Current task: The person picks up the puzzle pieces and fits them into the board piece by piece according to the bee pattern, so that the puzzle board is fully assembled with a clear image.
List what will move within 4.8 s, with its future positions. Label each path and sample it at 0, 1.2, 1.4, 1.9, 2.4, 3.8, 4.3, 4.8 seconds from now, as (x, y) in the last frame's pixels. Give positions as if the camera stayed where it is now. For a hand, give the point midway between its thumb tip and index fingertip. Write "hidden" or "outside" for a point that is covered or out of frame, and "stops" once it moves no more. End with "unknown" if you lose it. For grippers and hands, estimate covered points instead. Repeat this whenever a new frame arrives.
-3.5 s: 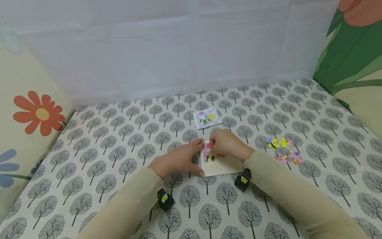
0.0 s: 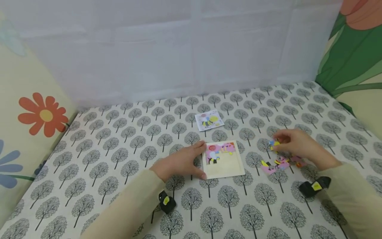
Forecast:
blue, yellow and black bee body puzzle piece: (275, 144) (276, 143) (276, 143) (273, 143) (266, 143) (232, 155) (222, 157) (220, 157)
right hand: (258, 143) (261, 144) (260, 145) (257, 137) (251, 136) (221, 152) (213, 153) (210, 153)

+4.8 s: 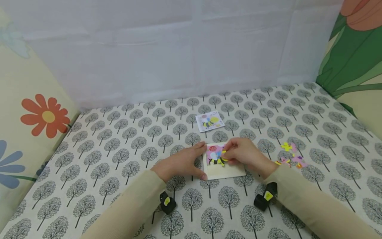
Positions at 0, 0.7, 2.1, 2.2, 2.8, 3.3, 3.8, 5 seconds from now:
right hand: (210, 154) (209, 154) (207, 158) (207, 159) (208, 160) (207, 154) (225, 146) (271, 144)

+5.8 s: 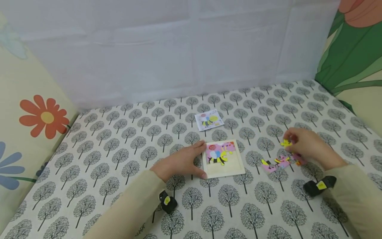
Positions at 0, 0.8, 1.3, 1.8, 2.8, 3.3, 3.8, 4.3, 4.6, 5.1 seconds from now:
yellow and pink bee face puzzle piece: (288, 142) (288, 143) (285, 144) (272, 144) (245, 150) (236, 152) (230, 155) stops
right hand: (271, 145) (272, 138) (268, 139) (257, 139) (231, 145) (222, 146) (218, 149) stops

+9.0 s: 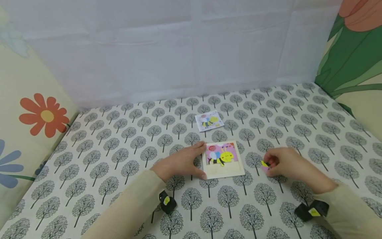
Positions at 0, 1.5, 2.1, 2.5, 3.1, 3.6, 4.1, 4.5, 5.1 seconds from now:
pink corner puzzle piece with yellow tab: (267, 167) (268, 167) (269, 167) (265, 163) (253, 161) (241, 162) (229, 163) (219, 164) (214, 167)
right hand: (251, 168) (254, 165) (255, 162) (253, 158) (241, 156) (229, 157) (218, 158) (209, 159) (203, 161)

